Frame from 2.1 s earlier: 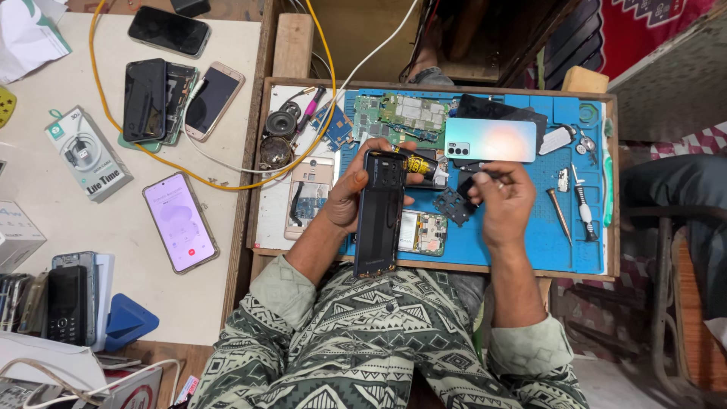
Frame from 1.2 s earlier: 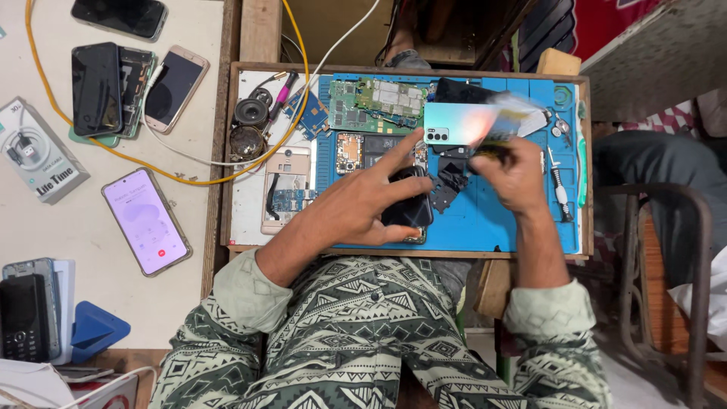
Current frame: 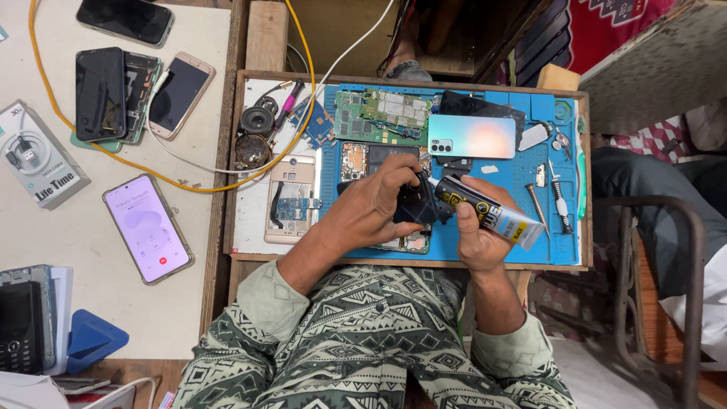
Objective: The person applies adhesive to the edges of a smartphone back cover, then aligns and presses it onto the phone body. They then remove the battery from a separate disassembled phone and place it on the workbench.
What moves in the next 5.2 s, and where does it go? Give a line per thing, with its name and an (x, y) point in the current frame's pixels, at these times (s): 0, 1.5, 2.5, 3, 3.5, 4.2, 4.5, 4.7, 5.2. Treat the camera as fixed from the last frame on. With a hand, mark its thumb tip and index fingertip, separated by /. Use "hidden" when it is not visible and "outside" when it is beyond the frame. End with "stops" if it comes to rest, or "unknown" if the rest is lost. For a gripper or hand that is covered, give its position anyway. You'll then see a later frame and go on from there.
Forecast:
dark blue patterned phone back cover: (400, 202) (380, 199) (378, 197) (376, 198) (377, 201) (372, 195) (374, 199) (376, 197) (395, 211)
black and yellow glue tube: (486, 212) (479, 227) (477, 229) (468, 242) (467, 237) (470, 253) (474, 251) (476, 253) (500, 212)
left hand: (421, 230)/(411, 178) (415, 235)/(426, 184) (414, 229)/(423, 185) (408, 233)/(424, 176) (411, 237)/(426, 182) (406, 229)/(416, 172) (412, 228)/(420, 171) (414, 226)/(418, 163) (426, 227)/(416, 174)
right hand: (461, 204)/(470, 183) (457, 222)/(472, 197) (456, 222)/(474, 200) (446, 235)/(465, 214) (444, 231)/(466, 212) (447, 247)/(464, 227) (450, 241)/(465, 223) (451, 244)/(467, 226) (483, 209)/(480, 202)

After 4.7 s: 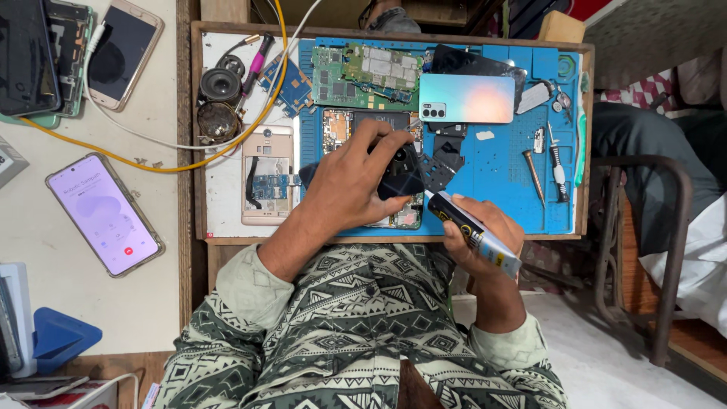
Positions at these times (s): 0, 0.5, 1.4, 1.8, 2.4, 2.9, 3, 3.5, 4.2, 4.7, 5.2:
dark blue patterned phone back cover: (363, 174) (385, 188) (384, 184) (387, 185) (382, 167) (389, 165) (390, 161) (391, 162) (398, 150) (398, 136) (415, 133)
black and yellow glue tube: (473, 234) (498, 188) (488, 195) (496, 202) (539, 191) (533, 216) (530, 224) (502, 231) (552, 196) (483, 195) (483, 194)
left hand: (405, 203)/(408, 136) (417, 204)/(406, 146) (413, 200)/(397, 144) (418, 206)/(405, 144) (421, 217)/(438, 211) (417, 212)/(436, 193) (416, 210)/(439, 195) (418, 210)/(437, 186) (430, 196)/(449, 178) (427, 201)/(451, 176) (418, 187)/(443, 172)
right hand: (444, 221)/(461, 200) (478, 182)/(474, 174) (469, 188)/(465, 177) (485, 197)/(478, 182) (547, 186)/(518, 174) (517, 215)/(516, 192) (509, 221)/(511, 196) (476, 221)/(494, 202) (546, 195)/(546, 162) (445, 203)/(480, 170) (437, 198)/(487, 166)

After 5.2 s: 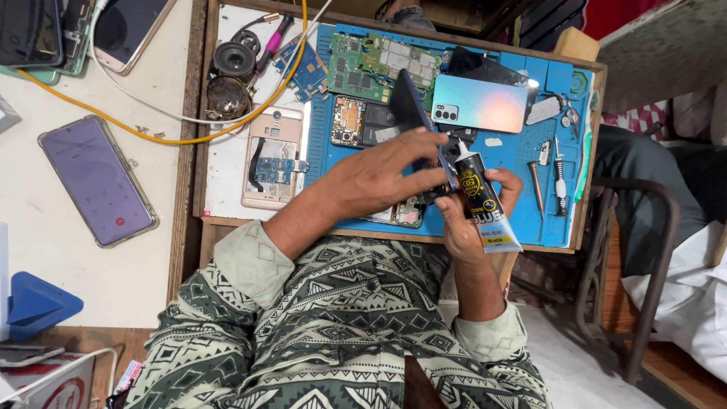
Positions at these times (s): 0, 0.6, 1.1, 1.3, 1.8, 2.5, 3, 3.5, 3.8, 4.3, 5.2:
dark blue patterned phone back cover: (423, 132) (432, 127) (451, 113) (443, 102) (439, 102) (438, 108) (427, 107) (419, 109) (414, 115) (401, 113) (364, 125)
black and yellow glue tube: (483, 200) (485, 206) (487, 198) (506, 204) (492, 222) (500, 216) (494, 223) (488, 231) (483, 236) (475, 236) (516, 239)
left hand: (420, 186)/(448, 173) (445, 203)/(435, 127) (453, 197)/(428, 104) (450, 187)/(413, 95) (445, 186)/(407, 93) (443, 192)/(409, 101) (433, 192)/(411, 98) (426, 197)/(410, 100) (421, 201)/(410, 104) (414, 200)/(407, 106) (420, 203)/(383, 97)
right hand: (437, 199)/(489, 172) (447, 203)/(490, 184) (452, 190)/(499, 175) (482, 196)/(520, 182) (481, 227)/(492, 185) (495, 216)/(495, 180) (488, 221)/(484, 187) (477, 224)/(469, 193) (469, 224)/(462, 199) (460, 224)/(455, 197) (513, 251)/(501, 211)

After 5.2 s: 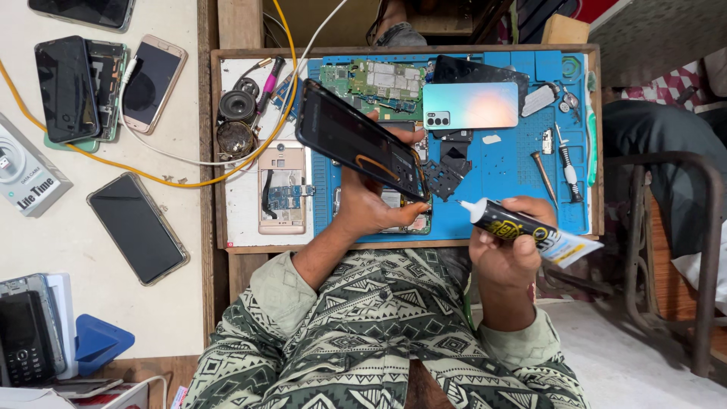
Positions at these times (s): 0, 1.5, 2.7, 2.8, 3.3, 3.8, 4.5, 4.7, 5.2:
dark blue patterned phone back cover: (363, 142) (364, 168) (377, 119) (367, 119) (331, 127) (323, 130) stops
black and yellow glue tube: (532, 232) (494, 240) (571, 190) (576, 188) (544, 172) (466, 183) (444, 160) (431, 161) (415, 172)
small black glue cap: hidden hidden hidden hidden hidden hidden (532, 170) (524, 168) (491, 183)
left hand: (428, 208)/(376, 114) (435, 208)/(375, 128) (375, 186)/(352, 106) (367, 173)/(340, 103) (341, 150)/(303, 109) (422, 172)/(428, 145) (432, 152)/(449, 147) (417, 153)/(436, 141) (406, 171)/(411, 155)
right hand: (528, 245)/(513, 206) (465, 230)/(467, 204) (575, 189)/(563, 161) (571, 190)/(566, 160) (556, 176)/(518, 160) (495, 180)/(456, 198) (533, 175)/(537, 158) (535, 168)/(532, 159) (502, 187)/(504, 178)

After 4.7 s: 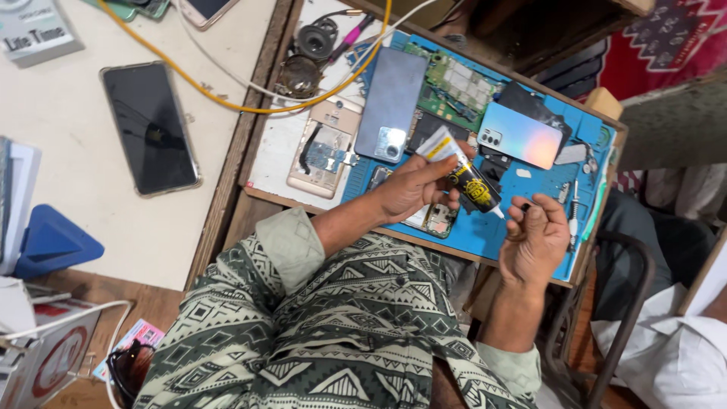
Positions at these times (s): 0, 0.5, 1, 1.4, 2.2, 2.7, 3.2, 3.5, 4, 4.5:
black and yellow glue tube: (460, 170) (445, 175) (441, 172) (443, 174) (441, 173) (437, 172) (433, 180) (439, 196) (581, 175) (569, 169)
small black glue cap: (528, 206) (510, 208) (505, 206) (502, 210) (502, 208) (497, 207) (479, 205) (475, 220) (604, 208) (575, 206)
left hand: (452, 159)/(469, 154) (436, 172)/(441, 158) (431, 170)/(434, 154) (435, 178)/(432, 161) (431, 174)/(431, 158) (434, 180)/(428, 158) (431, 193)/(425, 165) (435, 211)/(435, 186) (411, 133)/(404, 90) (415, 128)/(376, 49)
right hand: (539, 209)/(537, 201) (516, 216)/(519, 209) (503, 212)/(509, 208) (501, 215)/(507, 214) (499, 215)/(505, 213) (496, 212)/(501, 210) (461, 218)/(481, 197) (445, 220)/(453, 203) (587, 191)/(601, 184) (559, 185)/(583, 185)

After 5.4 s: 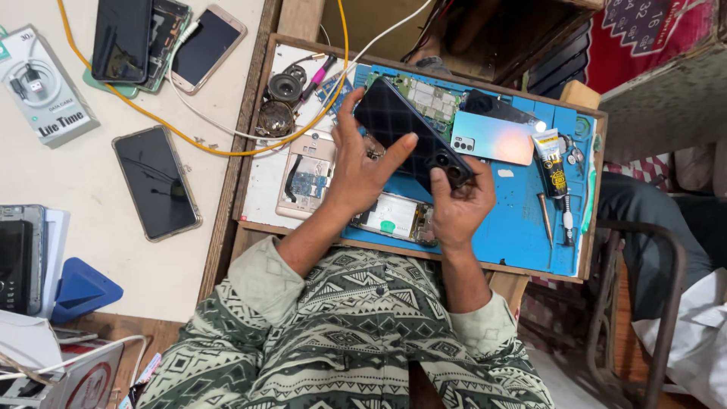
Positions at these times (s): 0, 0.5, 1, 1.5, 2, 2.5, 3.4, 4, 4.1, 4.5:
dark blue patterned phone back cover: (411, 134) (431, 178) (434, 188) (451, 188) (447, 216) (455, 212) (448, 226) (440, 240) (441, 241) (444, 234)
left hand: (415, 142)/(355, 79) (421, 190)/(417, 176) (424, 194)/(418, 186) (426, 188)/(425, 179) (415, 187)/(442, 154) (420, 209)/(450, 182) (444, 198)/(445, 171) (446, 215)/(443, 195) (444, 216)/(441, 196) (444, 211)/(448, 184)
right hand: (432, 170)/(455, 157) (452, 189)/(472, 164) (441, 187)/(467, 169) (460, 176)/(481, 152) (456, 197)/(482, 151) (466, 193)/(493, 154) (466, 212)/(486, 179) (483, 219)/(477, 205) (483, 220)/(476, 205) (495, 205)/(484, 193)

